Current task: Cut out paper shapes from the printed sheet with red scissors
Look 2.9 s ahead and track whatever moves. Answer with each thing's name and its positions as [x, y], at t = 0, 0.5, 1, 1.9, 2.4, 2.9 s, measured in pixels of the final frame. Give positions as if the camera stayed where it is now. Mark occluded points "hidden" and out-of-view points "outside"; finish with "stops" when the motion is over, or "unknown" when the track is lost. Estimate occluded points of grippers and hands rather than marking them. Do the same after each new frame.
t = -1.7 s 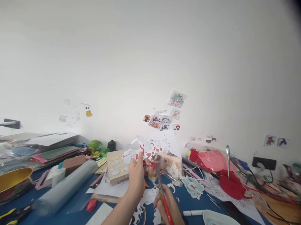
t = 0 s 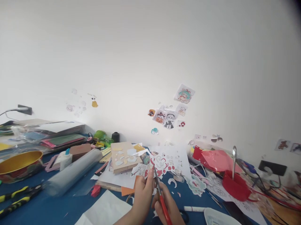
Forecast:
white sheet with red printed shapes: [166, 163] [167, 163] [169, 163] [174, 166] stops

